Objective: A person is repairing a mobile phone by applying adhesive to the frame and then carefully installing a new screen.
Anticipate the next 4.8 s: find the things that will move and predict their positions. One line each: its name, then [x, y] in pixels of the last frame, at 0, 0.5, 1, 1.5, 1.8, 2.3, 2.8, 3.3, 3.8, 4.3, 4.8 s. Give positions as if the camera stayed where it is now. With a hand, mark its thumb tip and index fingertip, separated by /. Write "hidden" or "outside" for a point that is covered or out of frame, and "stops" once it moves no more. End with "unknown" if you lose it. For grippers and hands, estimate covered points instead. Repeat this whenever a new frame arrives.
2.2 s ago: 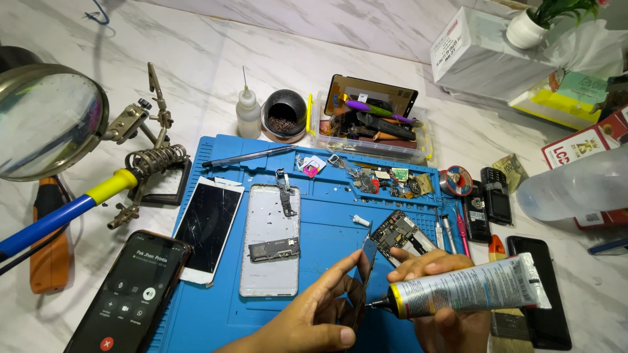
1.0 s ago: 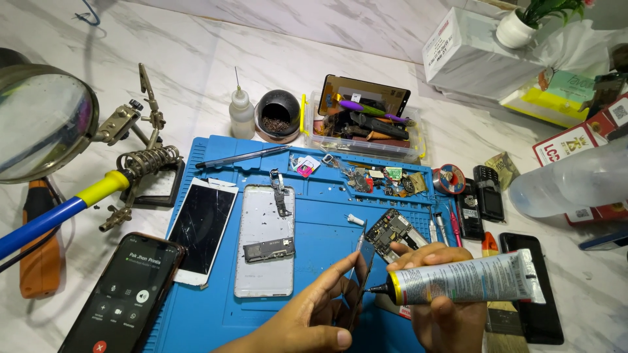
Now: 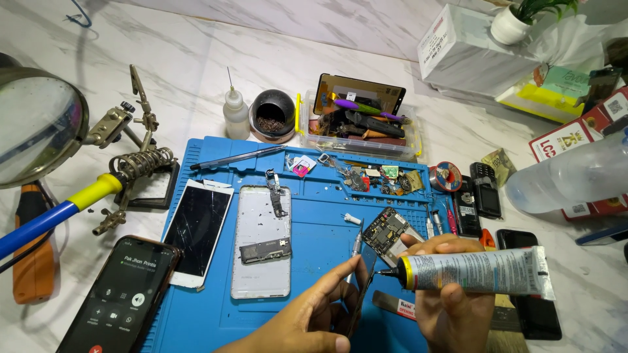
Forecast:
silver adhesive tube: [471, 273] [465, 272] [457, 274] [450, 280] [451, 279] [445, 285] [432, 294] [378, 328] [369, 335] [364, 345] [405, 345]
black replacement phone screen: [359, 291] [357, 292] [355, 290] [351, 291] [352, 293] [350, 294] [340, 298] [330, 291] [328, 286] stops
left hand: [348, 331]/[361, 257] [345, 328]/[359, 257] [340, 324]/[357, 256] [336, 295]/[354, 254] [339, 298]/[354, 253] [340, 296]/[354, 251] [336, 288]/[351, 246] [326, 273]/[350, 244] [322, 272]/[330, 225] [315, 265]/[323, 225] [319, 266]/[327, 226]
right hand: [451, 285]/[442, 254] [444, 284]/[435, 256] [436, 285]/[431, 256] [429, 294]/[427, 263] [430, 291]/[427, 260] [423, 300]/[420, 268] [408, 310]/[410, 274] [382, 331]/[392, 321] [379, 349]/[390, 320] [389, 345]/[386, 331] outside/[390, 323]

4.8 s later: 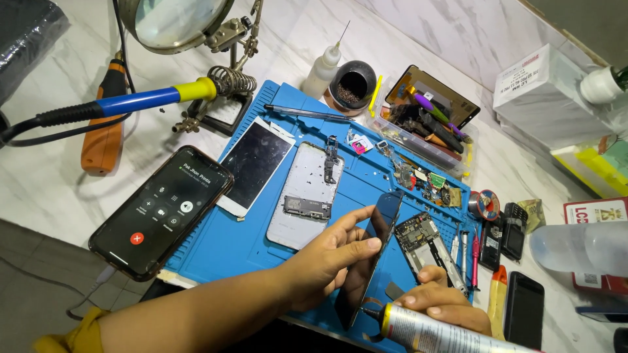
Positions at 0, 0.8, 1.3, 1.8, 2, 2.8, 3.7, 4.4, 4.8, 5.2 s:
silver adhesive tube: [446, 338] [458, 326] [453, 325] [454, 324] [455, 324] [457, 327] [461, 325] [472, 322] [485, 324] [497, 325]
black replacement phone screen: [368, 260] [369, 261] [368, 262] [368, 263] [369, 264] [368, 264] [371, 272] [372, 276] stops
left hand: [378, 242]/[381, 210] [378, 244]/[379, 212] [379, 244]/[379, 211] [379, 246]/[381, 213] [379, 246]/[380, 213] [381, 247]/[382, 215] [383, 258]/[383, 219] [386, 262]/[384, 223] [389, 264]/[385, 225] [391, 266]/[391, 231]
right hand: [417, 340]/[435, 315] [420, 331]/[424, 300] [417, 331]/[420, 302] [415, 324]/[421, 300] [417, 323]/[420, 300] [416, 323]/[420, 303] [421, 319]/[425, 300] [428, 312]/[434, 297] [437, 308]/[449, 298] [446, 303]/[458, 296]

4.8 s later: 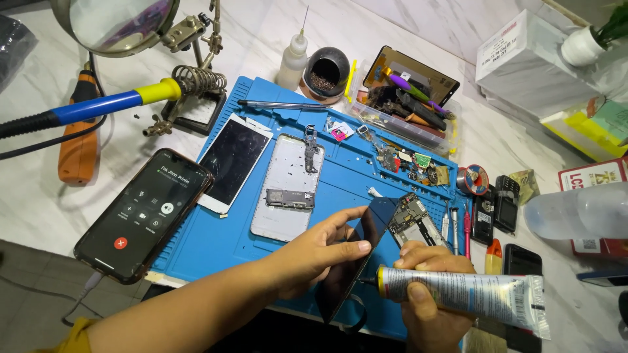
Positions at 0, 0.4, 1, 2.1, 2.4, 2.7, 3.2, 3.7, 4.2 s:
silver adhesive tube: [457, 293] [468, 293] [455, 300] [367, 236] [334, 228] stops
black replacement phone screen: [355, 260] [356, 262] [356, 259] [337, 235] [339, 234] [360, 260] [432, 254] [418, 252] [423, 252]
black smartphone with call display: [144, 215] [144, 215] [144, 215] [144, 215] [144, 215] [144, 215] [155, 208] [161, 202] [158, 216]
left hand: [366, 245]/[366, 208] [369, 247]/[373, 213] [368, 245]/[372, 212] [329, 227]/[358, 180] [344, 248]/[326, 165] [348, 275]/[336, 201] [112, 252]/[104, 208] [114, 241]/[91, 175] [94, 281]/[124, 211]
right hand: [412, 282]/[425, 272] [420, 277]/[433, 269] [408, 287]/[421, 277] [363, 232]/[366, 201] [370, 295]/[371, 265] [371, 301]/[377, 311] [429, 284]/[433, 298] [417, 283]/[421, 297] [424, 281]/[427, 292]

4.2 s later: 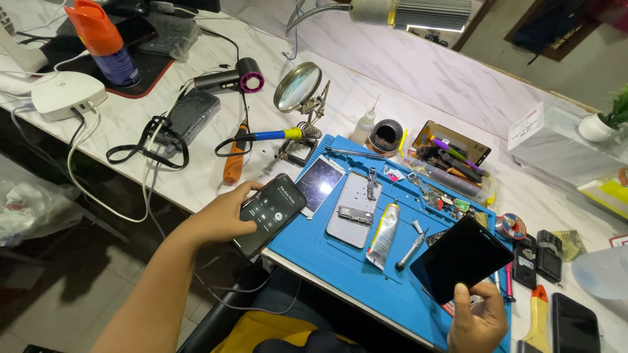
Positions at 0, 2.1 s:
right hand: [461, 284]/[465, 294] [476, 285]/[478, 298]

